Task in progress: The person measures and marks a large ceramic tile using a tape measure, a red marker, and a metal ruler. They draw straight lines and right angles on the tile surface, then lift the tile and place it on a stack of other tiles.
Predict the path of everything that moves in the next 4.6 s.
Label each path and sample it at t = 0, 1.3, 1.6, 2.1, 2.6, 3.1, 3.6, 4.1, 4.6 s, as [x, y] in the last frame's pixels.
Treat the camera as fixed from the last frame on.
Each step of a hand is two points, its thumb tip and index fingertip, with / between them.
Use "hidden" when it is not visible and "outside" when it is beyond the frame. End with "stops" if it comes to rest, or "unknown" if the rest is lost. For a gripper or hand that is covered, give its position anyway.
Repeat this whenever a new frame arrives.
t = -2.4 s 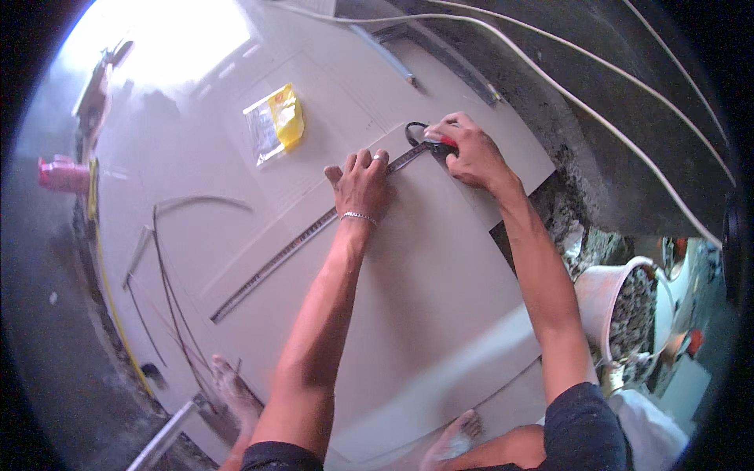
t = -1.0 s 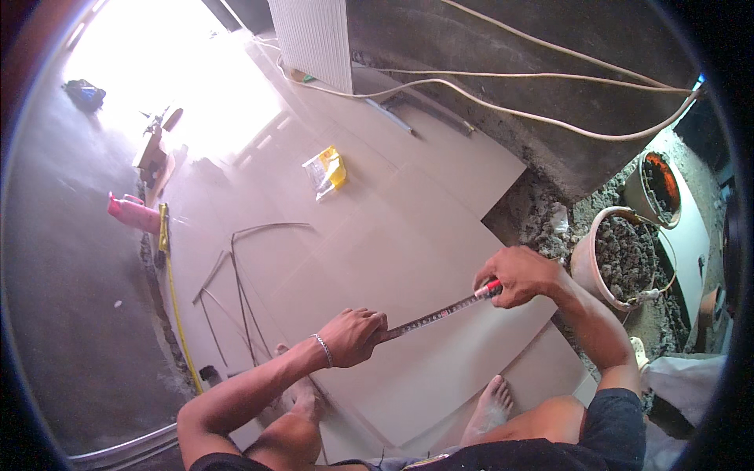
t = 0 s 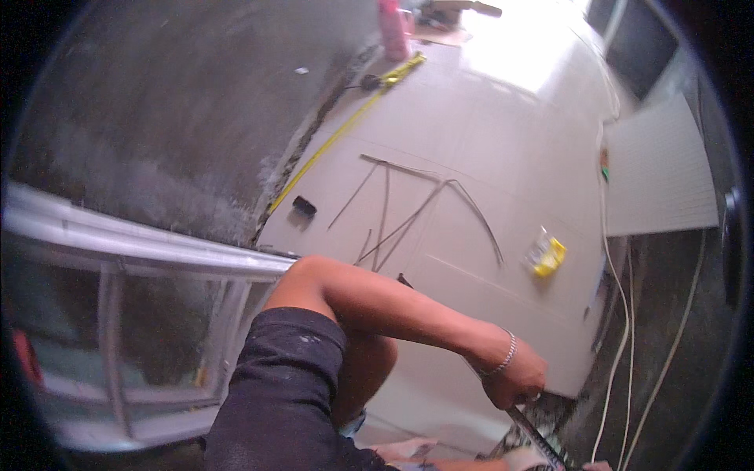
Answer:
black tape measure: [554, 459] hidden hidden [607, 188] [513, 303] [518, 293] [524, 294] [545, 296] [535, 301]
red marker: hidden hidden hidden [607, 212] [512, 318] [523, 308] [532, 336] [505, 410] [496, 414]

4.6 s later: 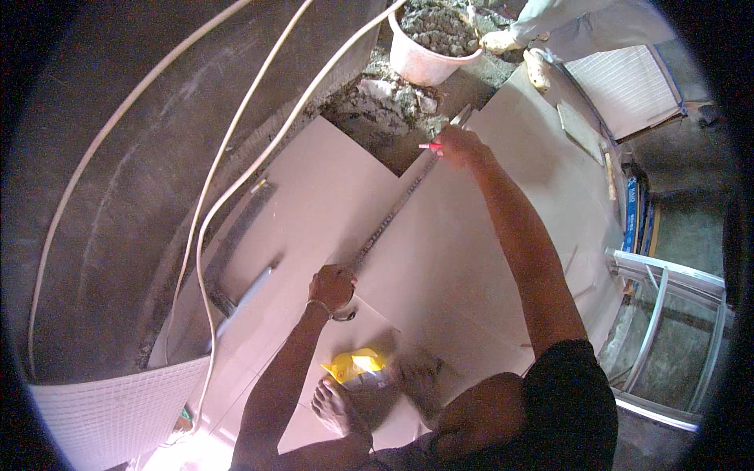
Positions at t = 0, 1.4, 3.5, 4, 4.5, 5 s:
black tape measure: [341, 290] [327, 282] [337, 279] [336, 276] [335, 276] [358, 307]
red marker: [432, 146] [405, 198] [370, 214] [368, 214] [390, 195] [502, 186]
left hand: [350, 280]/[349, 283] [329, 278]/[328, 277] [340, 272]/[329, 274] [334, 266]/[329, 270] [337, 270]/[328, 270] [365, 311]/[365, 308]
right hand: [441, 155]/[439, 149] [380, 216]/[384, 213] [360, 237]/[359, 228] [356, 237]/[356, 228] [369, 210]/[372, 203] [479, 189]/[472, 189]

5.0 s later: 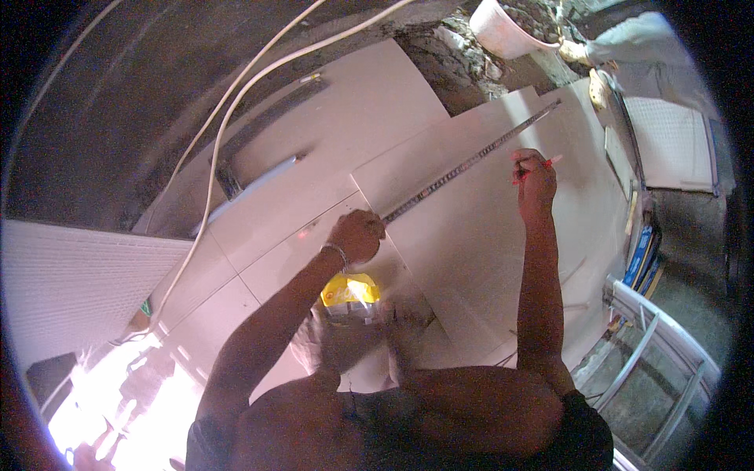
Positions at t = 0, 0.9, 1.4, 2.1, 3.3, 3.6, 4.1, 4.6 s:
black tape measure: [368, 233] [338, 171] [324, 162] [320, 145] stops
red marker: [544, 164] [557, 361] [558, 367] [547, 411] [539, 335] [507, 315] [481, 357] [470, 363]
left hand: [374, 239]/[374, 236] [352, 185]/[336, 178] [341, 183]/[324, 175] [337, 167]/[322, 160] [341, 165]/[325, 161] [341, 166]/[326, 160] [339, 161]/[329, 156] [338, 160]/[327, 157]
right hand: [522, 158]/[515, 156] [546, 350]/[539, 365] [548, 353]/[542, 367] [535, 399]/[534, 404] [526, 336]/[536, 334] [496, 308]/[490, 315] [475, 356]/[479, 358] [461, 359]/[460, 361]

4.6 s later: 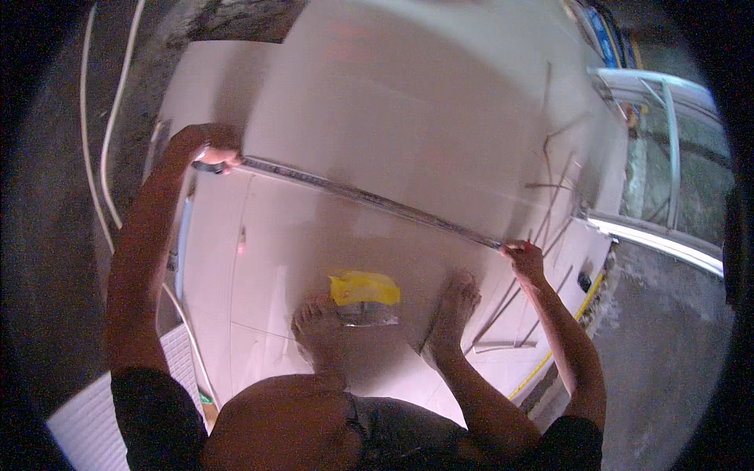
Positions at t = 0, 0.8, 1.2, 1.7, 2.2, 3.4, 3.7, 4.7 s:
black tape measure: [211, 164] [215, 164] [220, 164] [222, 164] [225, 162] [218, 168] [233, 259] [246, 334]
red marker: [514, 246] [395, 181] [329, 168] [314, 186] [312, 186] [343, 160] [518, 135] hidden
left hand: [231, 165]/[223, 171] [242, 161]/[234, 174] [243, 167]/[238, 175] [244, 169]/[236, 174] [249, 164]/[243, 169] [250, 168]/[245, 174] [280, 262]/[269, 242] [189, 233]/[159, 237]
right hand: [501, 249]/[502, 251] [383, 160]/[380, 177] [298, 174]/[302, 163] [287, 182]/[290, 175] [286, 180]/[291, 174] [315, 163]/[319, 160] [474, 140]/[476, 155] [469, 202]/[476, 200]

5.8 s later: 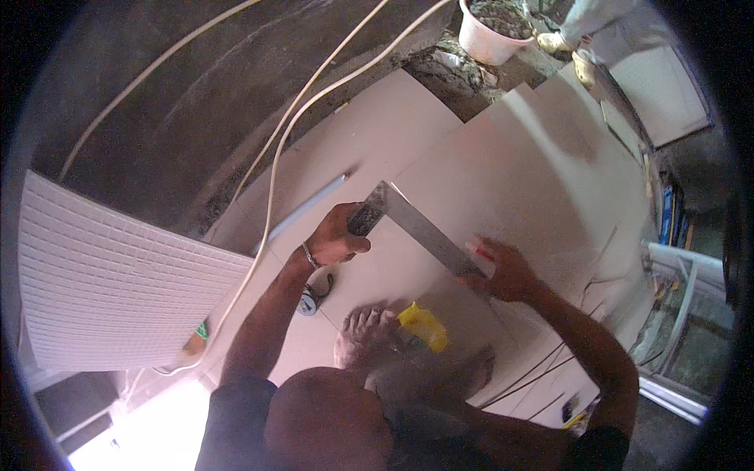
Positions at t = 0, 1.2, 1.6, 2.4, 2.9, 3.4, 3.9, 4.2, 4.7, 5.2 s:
red marker: [482, 252] [470, 231] [463, 239] [462, 242] [460, 243] [460, 241] stops
L-shaped metal square ruler: [415, 224] [417, 204] [413, 211] stops
left hand: [365, 244]/[366, 226] [386, 195]/[376, 172] [396, 188]/[377, 169] [395, 183]/[376, 168] [394, 181]/[379, 167] [394, 182]/[377, 167] [393, 185]/[377, 167] [392, 185]/[376, 169] [391, 182]/[376, 167] [402, 188]/[382, 165]
right hand: [466, 271]/[475, 245] [455, 241]/[463, 220] [450, 245]/[458, 226] [450, 246]/[458, 225] [450, 246]/[458, 225] [450, 244]/[458, 223] stops

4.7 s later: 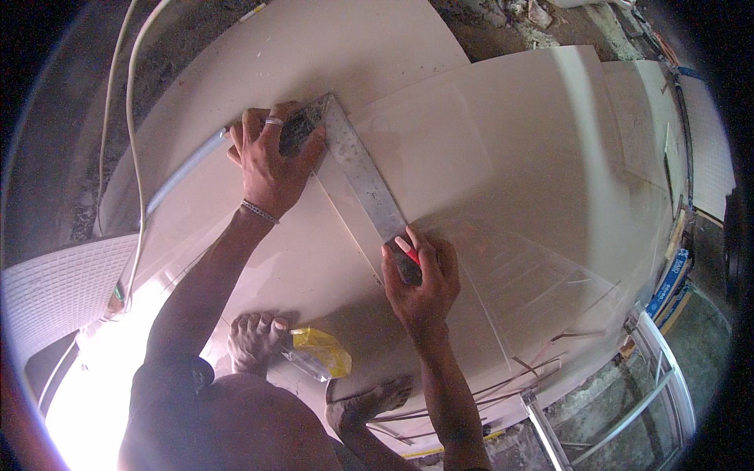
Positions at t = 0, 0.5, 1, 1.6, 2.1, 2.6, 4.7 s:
red marker: [409, 251] [408, 250] [407, 252] [407, 252] [407, 250] [414, 249] [430, 181]
L-shaped metal square ruler: [359, 166] [360, 166] [362, 170] [361, 170] [361, 169] [363, 177] [371, 188]
left hand: [316, 135]/[295, 107] [333, 147]/[306, 104] [336, 145]/[305, 105] [335, 146]/[305, 103] [336, 145]/[304, 102] [351, 162]/[306, 101] [359, 170]/[312, 109]
right hand: [391, 248]/[412, 227] [391, 247]/[410, 229] [391, 249]/[411, 229] [388, 249]/[411, 226] [390, 248]/[411, 228] [396, 244]/[417, 229] [388, 175]/[396, 171]

